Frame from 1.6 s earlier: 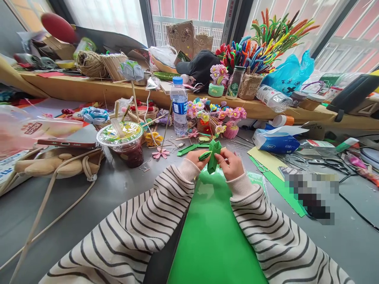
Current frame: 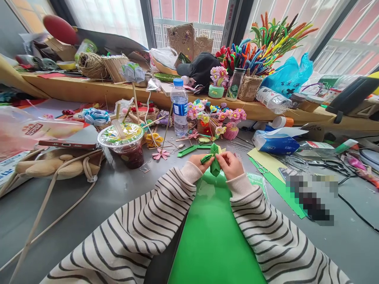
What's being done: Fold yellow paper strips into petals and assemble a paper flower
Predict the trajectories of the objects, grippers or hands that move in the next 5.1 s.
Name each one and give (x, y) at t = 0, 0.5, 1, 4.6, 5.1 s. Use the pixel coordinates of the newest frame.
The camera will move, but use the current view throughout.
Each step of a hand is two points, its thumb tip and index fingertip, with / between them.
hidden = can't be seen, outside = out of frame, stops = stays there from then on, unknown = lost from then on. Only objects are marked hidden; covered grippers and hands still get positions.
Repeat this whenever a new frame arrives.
stack of folded green and yellow paper petals: (206, 159) (206, 158) (208, 161) (196, 151) (195, 150)
folded green paper petal, base of a layered stack: (215, 155) (212, 153) (214, 155) (206, 149) (207, 150)
left hand: (214, 158)/(205, 166) (212, 158)/(204, 165) (214, 161)/(206, 169) (209, 153)/(202, 159) (210, 154)/(207, 159)
right hand: (216, 156)/(218, 160) (215, 159)/(216, 165) (216, 158)/(216, 163) (210, 154)/(211, 154) (213, 154)/(213, 154)

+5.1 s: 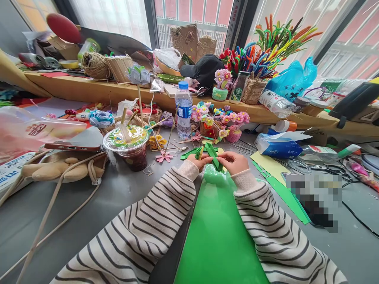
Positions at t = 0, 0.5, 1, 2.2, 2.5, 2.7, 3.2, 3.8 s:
stack of folded green and yellow paper petals: (199, 153) (197, 152) (198, 152) (201, 155) (201, 155) (201, 155) (204, 158) (190, 148)
folded green paper petal, base of a layered stack: (211, 153) (211, 153) (211, 152) (214, 157) (214, 157) (214, 158) (215, 159) (204, 150)
folded green paper strip with pointed ends: hidden hidden hidden hidden hidden hidden (217, 162) (218, 195)
left hand: (214, 158)/(211, 163) (215, 156)/(211, 158) (216, 157)/(211, 159) (219, 163)/(215, 163) (219, 162)/(217, 161) (219, 162)/(217, 161) (219, 165)/(218, 164) (207, 148)/(210, 150)
right hand: (217, 158)/(217, 158) (217, 158)/(213, 153) (217, 156)/(215, 155) (215, 156)/(216, 161) (216, 157)/(216, 160) (216, 157)/(216, 160) (219, 158)/(219, 160) (221, 155)/(226, 158)

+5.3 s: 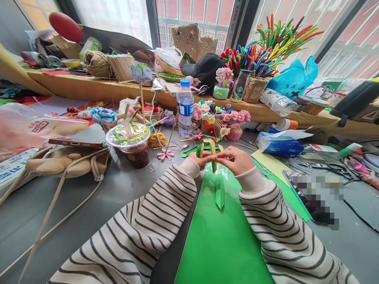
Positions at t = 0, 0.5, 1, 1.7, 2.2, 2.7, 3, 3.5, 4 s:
stack of folded green and yellow paper petals: (200, 151) (201, 151) (204, 154) (201, 151) (195, 147) (194, 147) (181, 142) (186, 143) (187, 144)
folded green paper petal, base of a layered stack: (213, 155) (213, 155) (216, 161) (213, 155) (207, 149) (206, 148) (194, 143) (199, 145) (199, 146)
folded green paper strip with pointed ends: (220, 192) (220, 192) (220, 192) (220, 192) (220, 192) (220, 192) (220, 192) (225, 184) (222, 181)
folded yellow paper strip: (214, 155) (216, 152) (217, 160) (214, 155) (209, 149) hidden hidden hidden hidden
left hand: (217, 156)/(217, 159) (219, 157)/(218, 162) (221, 160)/(223, 165) (220, 158)/(217, 165) (213, 150)/(211, 154) (211, 147)/(214, 151) (199, 138)/(201, 143) (201, 140)/(205, 143) (202, 141)/(206, 144)
right hand: (215, 159)/(215, 157) (218, 159)/(220, 152) (220, 152)/(219, 153) (220, 149)/(211, 154) (211, 154)/(210, 153) (208, 160)/(209, 164) (213, 176)/(222, 175) (215, 174)/(218, 167) (216, 174)/(219, 170)

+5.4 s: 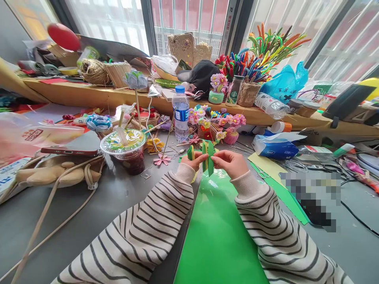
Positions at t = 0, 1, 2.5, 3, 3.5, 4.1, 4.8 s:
stack of folded green and yellow paper petals: (191, 153) (195, 156) (194, 156) (187, 153) (190, 153) (191, 154) (199, 158)
folded green paper petal, base of a layered stack: (204, 155) (209, 159) (207, 161) (201, 153) (206, 155) (205, 155) (210, 164)
folded green paper strip with pointed ends: (211, 158) (212, 162) (209, 163) (203, 152) hidden hidden hidden
left hand: (210, 155)/(205, 157) (213, 159)/(210, 163) (212, 159)/(206, 163) (204, 151)/(201, 156) (208, 153)/(204, 154) (209, 155)/(208, 159) (214, 163)/(213, 173)
right hand: (212, 159)/(213, 159) (213, 163)/(211, 160) (210, 165)/(212, 163) (205, 165)/(207, 161) (211, 161)/(213, 164) (209, 162)/(208, 165) (211, 157)/(207, 162)

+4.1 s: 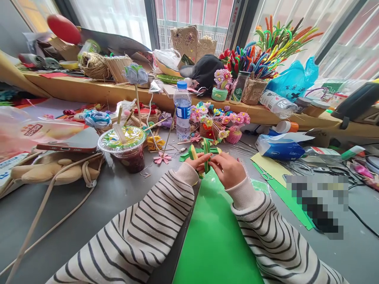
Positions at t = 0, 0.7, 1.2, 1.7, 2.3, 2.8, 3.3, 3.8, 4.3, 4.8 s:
stack of folded green and yellow paper petals: (192, 153) (200, 157) (200, 158) (184, 146) (179, 146) (185, 150) (191, 153) (192, 154) stops
folded green paper petal, base of a layered stack: (207, 154) (212, 164) (211, 164) (197, 152) (193, 150) (199, 155) (203, 156) (205, 157) stops
folded yellow paper strip: hidden hidden hidden (198, 174) (196, 166) (214, 149) (207, 152) (211, 151) (208, 155) (208, 155)
left hand: (211, 154)/(210, 159) (216, 163)/(215, 173) (218, 163)/(218, 172) (203, 151)/(205, 155) (197, 148)/(201, 150) (204, 153)/(204, 159) (209, 156)/(205, 162) (209, 156)/(204, 163) (209, 156)/(211, 159) (211, 155)/(213, 159)
right hand: (211, 162)/(210, 165) (213, 157)/(209, 161) (214, 157)/(209, 160) (210, 159)/(205, 157) (202, 163)/(198, 163) (216, 157)/(208, 153) (210, 157)/(209, 144) (211, 156)/(212, 158) (208, 162)/(209, 163) (209, 160)/(216, 157)

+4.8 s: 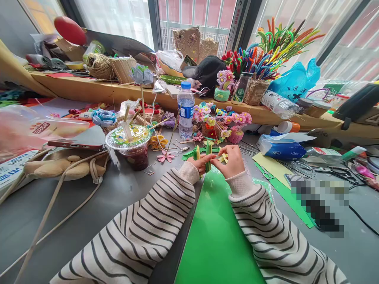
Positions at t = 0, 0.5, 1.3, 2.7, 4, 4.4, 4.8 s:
stack of folded green and yellow paper petals: (197, 153) (204, 157) (200, 154) (201, 157) (206, 155) (210, 155) (212, 158)
folded green paper petal, base of a layered stack: (209, 155) (215, 162) stops
folded yellow paper strip: (211, 154) (217, 161) (220, 160) (221, 160) (218, 160) stops
left hand: (214, 154)/(215, 158) (218, 161)/(221, 169) (212, 151)/(208, 160) (206, 162)/(206, 149) (210, 160)/(210, 153) (212, 160)/(214, 151) (217, 160)/(217, 148)
right hand: (212, 159)/(218, 155) (219, 156)/(213, 158) (223, 150)/(218, 156) (221, 152)/(211, 152) (219, 154)/(215, 155) (214, 155)/(217, 154) (217, 153)/(220, 153)

